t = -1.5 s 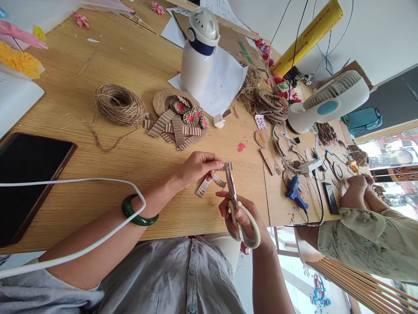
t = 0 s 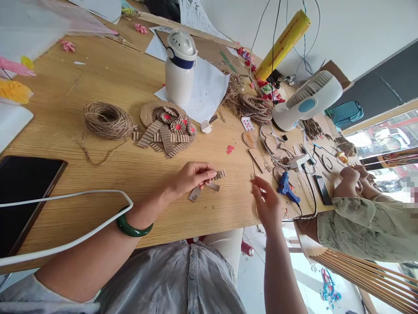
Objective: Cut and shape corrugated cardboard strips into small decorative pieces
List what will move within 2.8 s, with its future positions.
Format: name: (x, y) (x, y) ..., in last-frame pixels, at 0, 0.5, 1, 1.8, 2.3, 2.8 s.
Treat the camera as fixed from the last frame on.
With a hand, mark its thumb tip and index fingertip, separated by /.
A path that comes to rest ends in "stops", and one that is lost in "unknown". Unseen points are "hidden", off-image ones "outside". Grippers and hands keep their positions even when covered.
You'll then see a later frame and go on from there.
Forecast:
white-handled scissors: (257, 188) (264, 194) stops
short corrugated cardboard strip: (219, 174) (214, 159) (207, 157) stops
left hand: (218, 174)/(216, 179) (206, 157)/(208, 156) (207, 155)/(207, 155) (204, 153)/(204, 157) (204, 152)/(203, 157) (206, 155)/(205, 159)
right hand: (253, 186)/(253, 178) (220, 156)/(220, 164) (207, 157)/(204, 160) (206, 155)/(204, 159) (210, 151)/(209, 158) (207, 154)/(205, 158)

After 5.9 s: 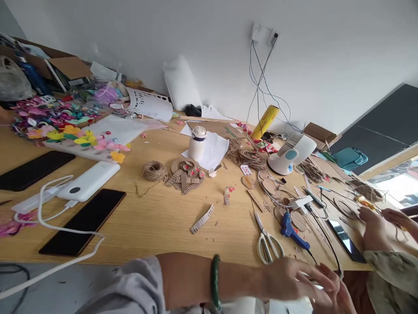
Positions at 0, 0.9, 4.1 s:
white bottle with navy collar: (197, 144) (197, 144) (220, 183)
left hand: (329, 294)/(330, 289) (199, 172)/(195, 169) (228, 198)/(207, 170)
right hand: (332, 282)/(315, 267) (238, 226)/(233, 226) (202, 203)/(223, 182)

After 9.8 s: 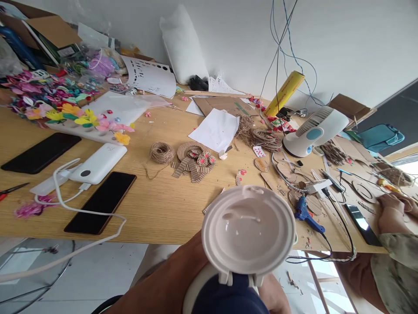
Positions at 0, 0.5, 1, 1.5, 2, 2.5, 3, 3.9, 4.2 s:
white bottle with navy collar: hidden hidden (218, 255) (227, 229) (253, 144) (213, 120) (205, 118) stops
long corrugated cardboard strip: (212, 202) (212, 202) (212, 202) (212, 202) (212, 202) (212, 202) (212, 202) (212, 202) (223, 185)

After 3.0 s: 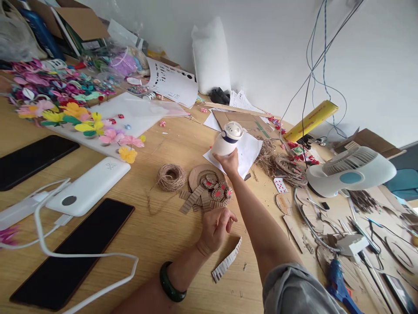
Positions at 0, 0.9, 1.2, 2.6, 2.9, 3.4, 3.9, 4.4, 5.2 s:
long corrugated cardboard strip: (227, 261) (227, 261) (241, 238) (258, 228) (257, 232) (253, 235) (245, 227) (245, 231) (250, 224)
left hand: (227, 209)/(237, 224) (237, 213)/(238, 226) (247, 225)/(248, 224) (248, 230)/(249, 226) (242, 218)/(245, 218) (248, 230)/(249, 222) (249, 230)/(246, 210) (253, 238)/(251, 236) (249, 228)/(245, 233)
right hand: (214, 154)/(229, 146) (244, 250)/(236, 242) (248, 247)/(248, 248) (259, 232)/(259, 226) (259, 237)/(260, 233) (266, 228)/(254, 226) (255, 236)/(248, 239) (256, 234)/(252, 236) (262, 240)/(265, 236)

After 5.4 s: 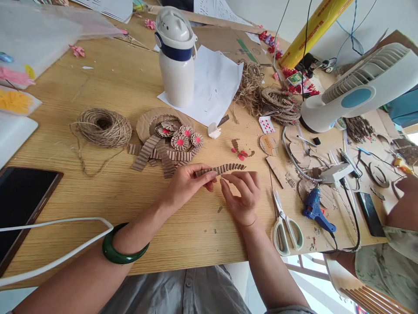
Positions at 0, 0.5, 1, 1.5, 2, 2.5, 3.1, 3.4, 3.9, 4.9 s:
long corrugated cardboard strip: (222, 168) (210, 175) (215, 173) (212, 176) (211, 176) (213, 179) (211, 177) (213, 178) (215, 177) (217, 175)
left hand: (218, 172)/(217, 178) (220, 176)/(217, 184) (219, 175)/(215, 186) (221, 180)/(221, 184) (220, 178)/(217, 185) (222, 182)/(223, 186) (221, 179)/(221, 182) (221, 180)/(221, 184) (222, 182)/(224, 180) (213, 172)/(221, 162)
right hand: (225, 180)/(222, 177) (223, 176)/(221, 181) (227, 174)/(225, 177) (225, 176)/(225, 182) (227, 174)/(226, 178) (226, 176)/(226, 184) (224, 176)/(225, 182) (236, 170)/(234, 177) (222, 181)/(222, 172) (225, 176)/(226, 178)

